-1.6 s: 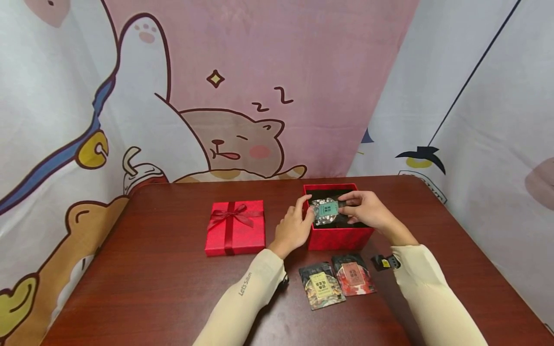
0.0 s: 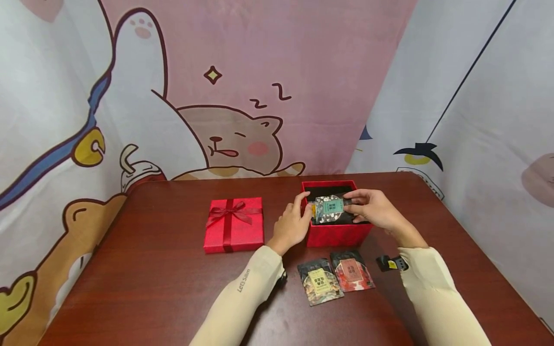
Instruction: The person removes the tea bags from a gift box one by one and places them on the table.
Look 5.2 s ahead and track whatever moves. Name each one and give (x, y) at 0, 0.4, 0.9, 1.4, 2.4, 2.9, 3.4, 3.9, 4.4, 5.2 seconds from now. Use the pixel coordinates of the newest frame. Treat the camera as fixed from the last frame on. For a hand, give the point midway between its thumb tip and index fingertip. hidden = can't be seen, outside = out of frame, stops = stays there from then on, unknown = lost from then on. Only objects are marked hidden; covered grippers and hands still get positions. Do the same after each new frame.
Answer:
teal-label tea bag: (331, 208) (333, 208) (336, 209) (338, 209) (342, 212) (342, 215) (342, 219) (343, 223) (345, 226) (345, 234)
right hand: (351, 203) (353, 204) (355, 205) (359, 205) (364, 209) (363, 211) (363, 215) (364, 218) (367, 221) (366, 227)

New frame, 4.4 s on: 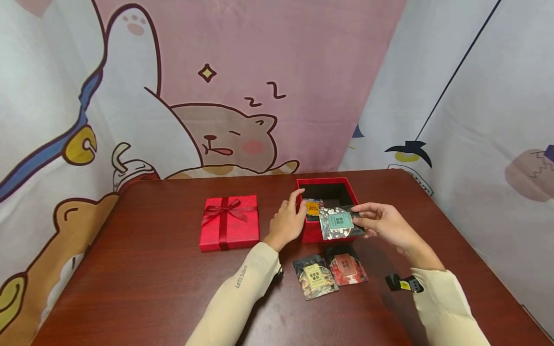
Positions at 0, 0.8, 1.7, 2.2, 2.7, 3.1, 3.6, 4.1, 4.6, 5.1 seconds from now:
teal-label tea bag: (339, 222) (339, 230) (343, 238) (345, 240) (348, 242) (353, 244) (358, 245) (364, 247) (370, 248) (374, 252)
right hand: (360, 216) (359, 222) (361, 229) (363, 231) (366, 233) (371, 235) (375, 236) (381, 237) (386, 239) (391, 243)

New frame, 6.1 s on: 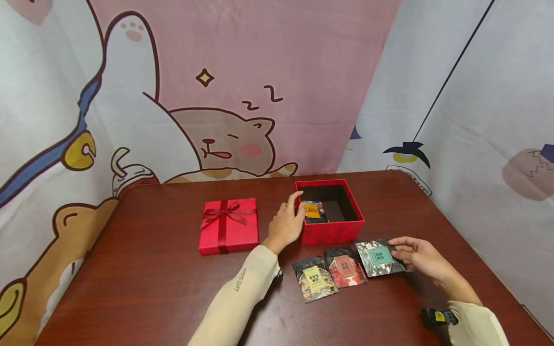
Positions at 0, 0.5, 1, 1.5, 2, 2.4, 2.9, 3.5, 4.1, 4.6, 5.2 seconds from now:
right hand: (396, 249) (396, 250) (395, 248) (398, 248) (401, 248) (402, 249) (404, 247) (404, 243) (401, 234) (395, 228) (388, 221)

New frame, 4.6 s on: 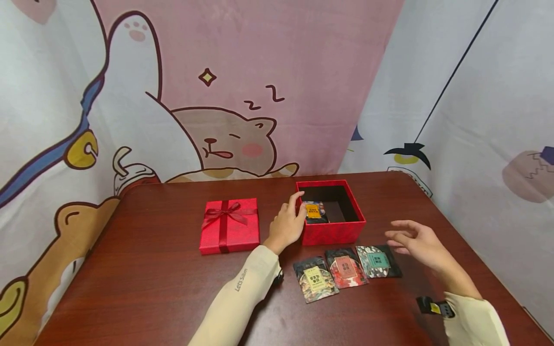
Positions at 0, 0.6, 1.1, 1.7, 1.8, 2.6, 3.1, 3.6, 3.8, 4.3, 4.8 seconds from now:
right hand: (396, 229) (389, 221) (385, 215) (376, 209) (375, 208) (360, 203) (356, 202) (353, 200) (351, 200) (347, 199) (344, 199)

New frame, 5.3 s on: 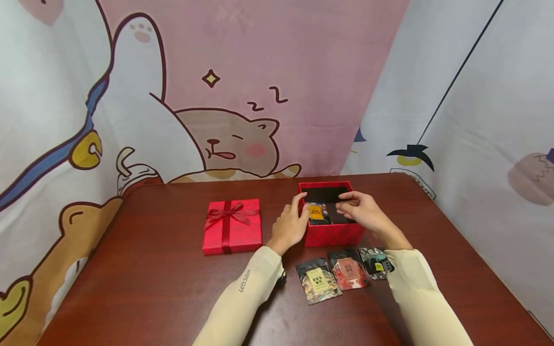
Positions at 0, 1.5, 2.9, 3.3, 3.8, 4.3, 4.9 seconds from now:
right hand: (345, 201) (338, 197) (333, 196) (330, 195) (328, 200) (325, 202) (329, 197)

